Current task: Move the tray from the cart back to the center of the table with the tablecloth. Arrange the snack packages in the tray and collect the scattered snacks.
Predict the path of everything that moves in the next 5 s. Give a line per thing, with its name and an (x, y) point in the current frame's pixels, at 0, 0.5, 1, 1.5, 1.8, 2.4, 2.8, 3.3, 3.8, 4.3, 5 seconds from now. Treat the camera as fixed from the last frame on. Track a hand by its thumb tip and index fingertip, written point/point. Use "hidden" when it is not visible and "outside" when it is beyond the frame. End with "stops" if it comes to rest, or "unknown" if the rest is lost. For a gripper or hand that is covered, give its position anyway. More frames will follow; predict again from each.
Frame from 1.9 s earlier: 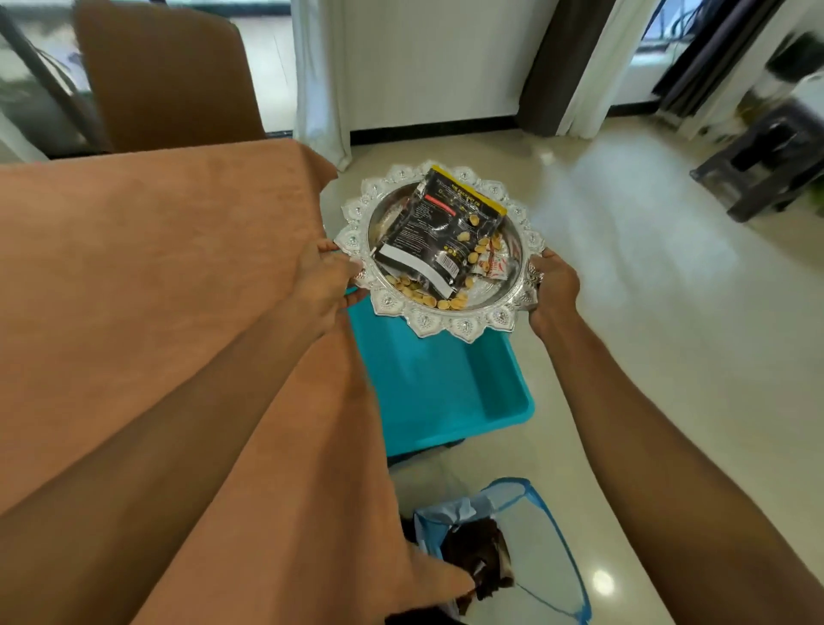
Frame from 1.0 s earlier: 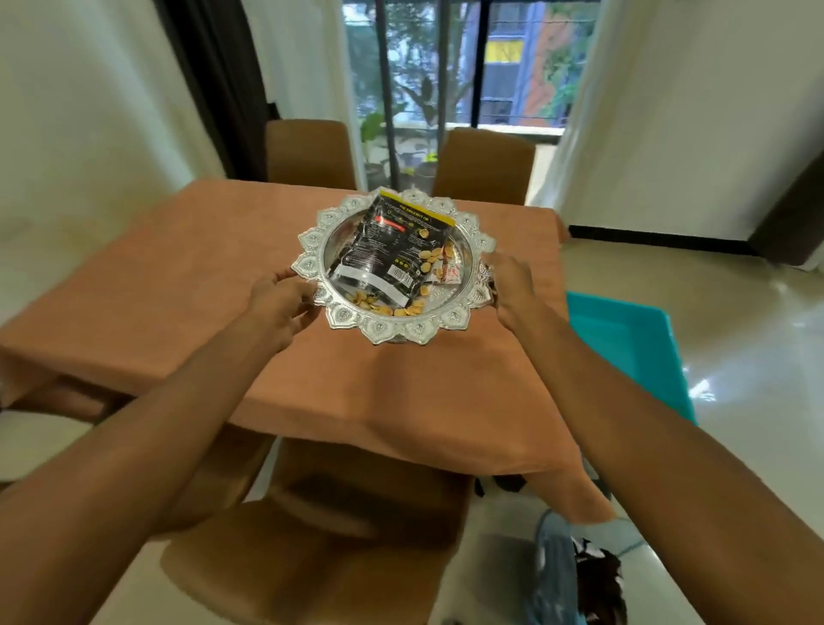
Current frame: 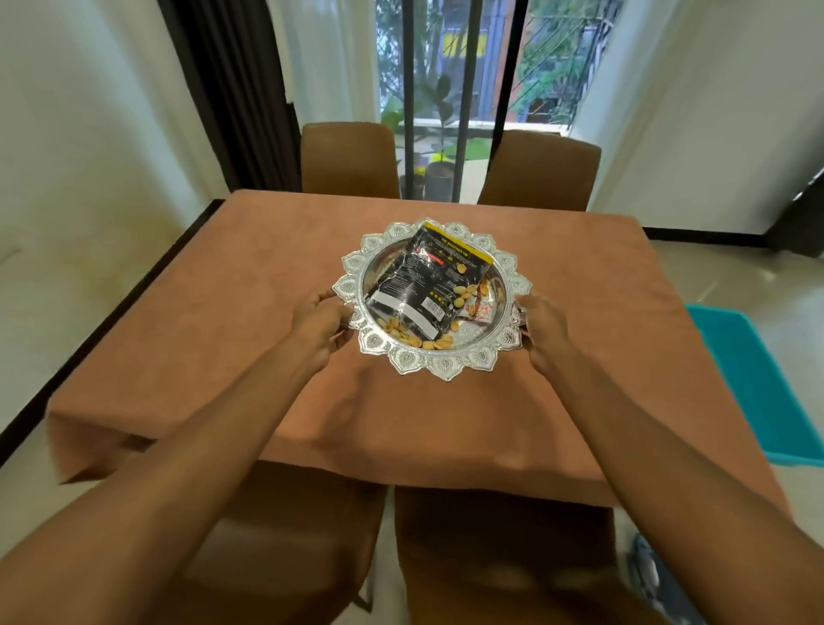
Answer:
ornate silver pedestal tray: (433, 296) (430, 257) (422, 247) stops
black snack packet with yellow edge: (429, 281) (429, 281) (429, 281) (429, 281) (431, 249) (421, 232) (392, 192) (347, 205) (359, 203) (377, 202) (366, 199)
white and red snack packet: hidden hidden hidden hidden hidden (445, 240) (417, 240) (422, 241) (434, 182) (386, 192) (375, 196)
small white and red sachet: (480, 308) (480, 308) (480, 308) (480, 308) (480, 308) (480, 308) (480, 308) (480, 308) (480, 308) (472, 300) (460, 289)
left hand: (352, 315)/(343, 294) (360, 268)/(353, 254) (364, 254)/(359, 245) (370, 238)/(367, 223) (422, 235)/(411, 214) (410, 223)/(408, 216) (378, 182)/(379, 170) (339, 196)/(338, 183) (350, 195)/(349, 183) (382, 192)/(373, 183) (373, 205)/(365, 191)
right hand: (514, 303)/(512, 300) (498, 264)/(497, 260) (484, 255)/(482, 252) (467, 249)/(475, 227) (431, 247)/(441, 227) (446, 255)/(449, 250) (432, 239)/(431, 228) (428, 239)/(422, 232) (441, 186)/(439, 173) (388, 196)/(393, 181) (447, 274)/(453, 263)

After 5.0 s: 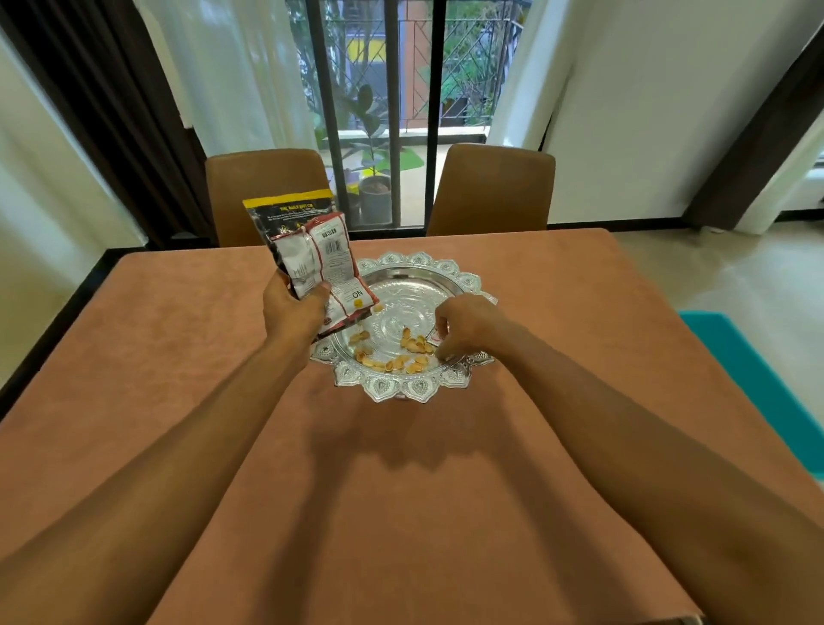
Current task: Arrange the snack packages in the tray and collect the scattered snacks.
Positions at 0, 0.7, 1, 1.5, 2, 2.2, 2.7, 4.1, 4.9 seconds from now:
black snack packet with yellow edge: (309, 260) (295, 268) (298, 269) (334, 260) (305, 267) (265, 260) (264, 257) (332, 256) (368, 283)
white and red snack packet: (326, 269) (313, 276) (314, 277) (342, 275) (313, 275) (274, 264) (274, 266) (345, 265) (371, 284)
small white and red sachet: (436, 338) (437, 340) (437, 341) (354, 292) (319, 278) (286, 261) (285, 265) (351, 260) hidden
handful of small golden snacks: (400, 357) (400, 357) (400, 357) (400, 357) (400, 357) (400, 357) (382, 365) (428, 357) (420, 368)
left hand: (325, 283)/(310, 263) (315, 290)/(299, 272) (317, 291)/(300, 271) (341, 290)/(334, 263) (316, 285)/(310, 263) (284, 274)/(271, 255) (287, 273)/(273, 254) (346, 275)/(332, 256) (374, 296)/(341, 279)
right hand: (440, 357)/(444, 339) (440, 357)/(451, 342) (446, 345)/(455, 343) (368, 289)/(372, 283) (329, 282)/(330, 271) (372, 290)/(371, 278) (380, 358)/(372, 356) (411, 313)/(413, 316) (402, 356)/(402, 357)

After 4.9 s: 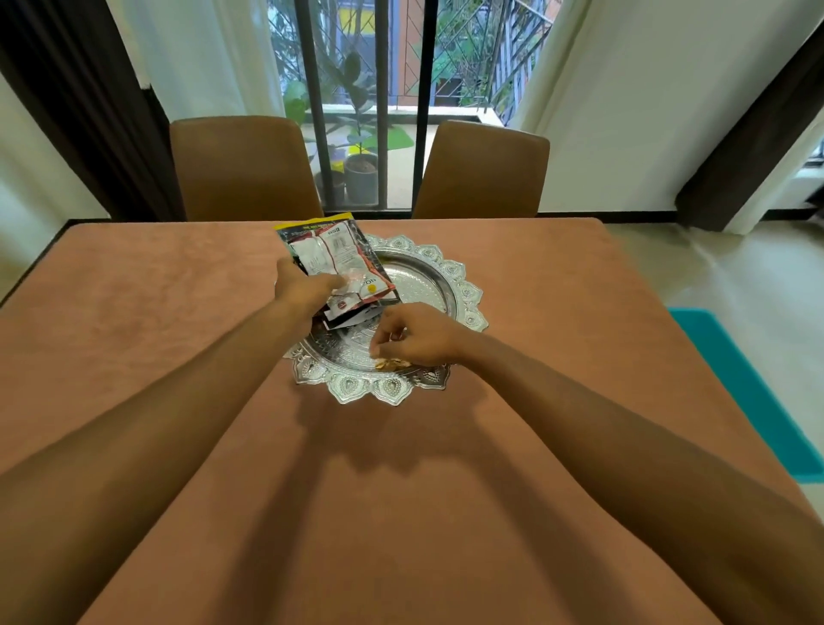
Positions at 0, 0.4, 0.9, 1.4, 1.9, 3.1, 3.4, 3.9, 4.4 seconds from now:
left hand: (346, 281)/(309, 261) (368, 299)/(355, 256) (360, 333)/(363, 286) (344, 333)/(347, 311) (350, 355)/(344, 352) (360, 362)/(356, 368) (361, 358)/(359, 360) (321, 310)/(349, 318) (252, 375)/(273, 372)
right hand: (374, 350)/(373, 351) (374, 346)/(371, 347) (382, 345)/(378, 342) (381, 359)/(384, 359) (378, 346)/(374, 348) (372, 354)/(397, 363) (374, 350)/(403, 359) (313, 281)/(342, 320) (247, 374)/(268, 395)

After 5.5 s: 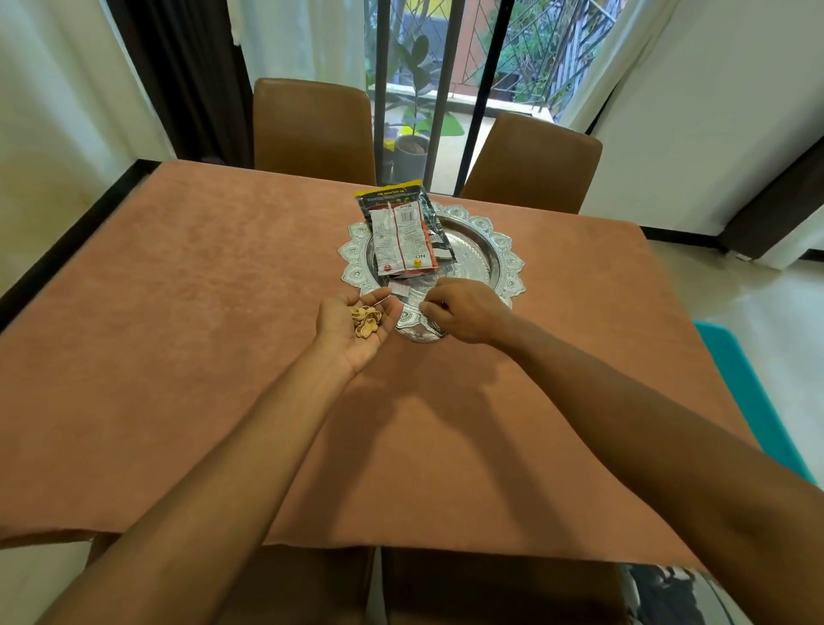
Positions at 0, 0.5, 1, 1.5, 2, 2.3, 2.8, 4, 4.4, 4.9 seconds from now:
handful of small golden snacks: (366, 320) (367, 321) (391, 338) (392, 334) (393, 330) (399, 323) (392, 324) (402, 331) stops
left hand: (365, 295)/(392, 292) (365, 296)/(393, 295) (380, 289)/(403, 292) (389, 291)/(407, 289) (393, 309)/(421, 308) (400, 301)/(429, 298) (390, 302)/(421, 298) (401, 307)/(431, 307) stops
right hand: (425, 300)/(439, 316) (413, 288)/(444, 306) (362, 280)/(393, 308) (368, 290)/(398, 315) (494, 313)/(490, 307) (479, 312)/(477, 312) (479, 308)/(478, 308) (498, 318)/(483, 322) (493, 327)/(485, 326) (487, 338)/(483, 333)

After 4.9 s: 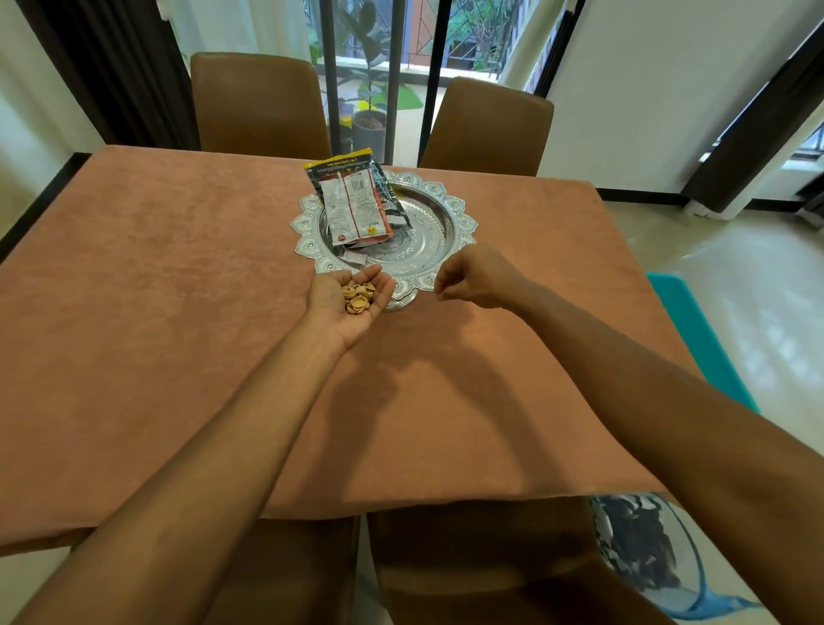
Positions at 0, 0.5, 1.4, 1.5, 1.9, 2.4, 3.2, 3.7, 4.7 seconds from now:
handful of small golden snacks: (358, 298) (345, 325) (322, 357) (336, 362) (346, 351) hidden hidden hidden (353, 339)
left hand: (357, 274)/(385, 268) (343, 297)/(370, 295) (315, 331)/(345, 329) (329, 335)/(363, 332) (348, 319)/(360, 326) (348, 297)/(342, 307) (345, 298)/(334, 310) (357, 293)/(345, 304) (364, 318)/(360, 328)
right hand: (443, 298)/(440, 293) (431, 340)/(427, 338) (369, 329)/(368, 330) (351, 340)/(349, 337) (387, 288)/(388, 288) (426, 269)/(435, 261) (443, 239)/(444, 251) (430, 264)/(448, 272) (363, 326)/(362, 318)

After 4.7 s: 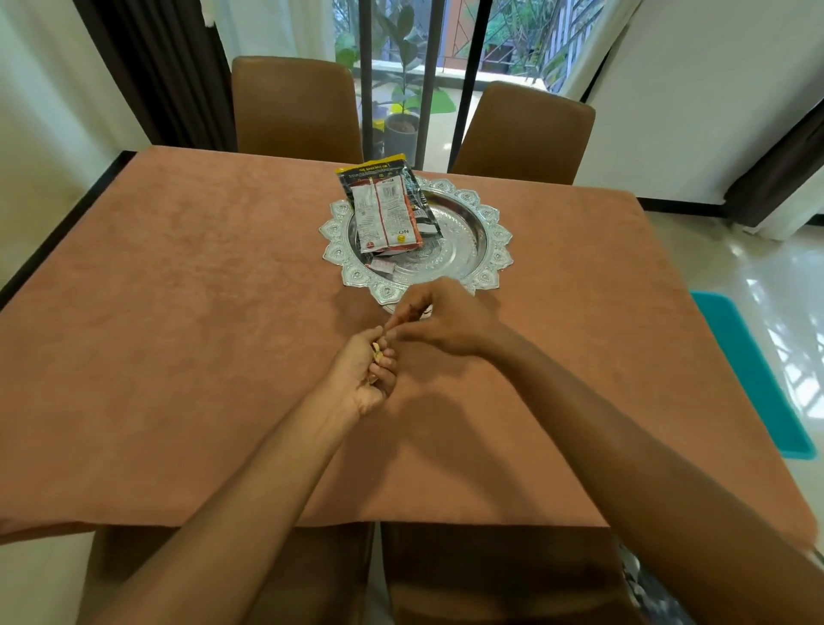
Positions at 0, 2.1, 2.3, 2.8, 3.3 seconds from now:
left hand: (389, 330)/(385, 341) outside outside outside outside
right hand: (388, 340)/(387, 333) outside outside outside (51, 321)/(31, 323)

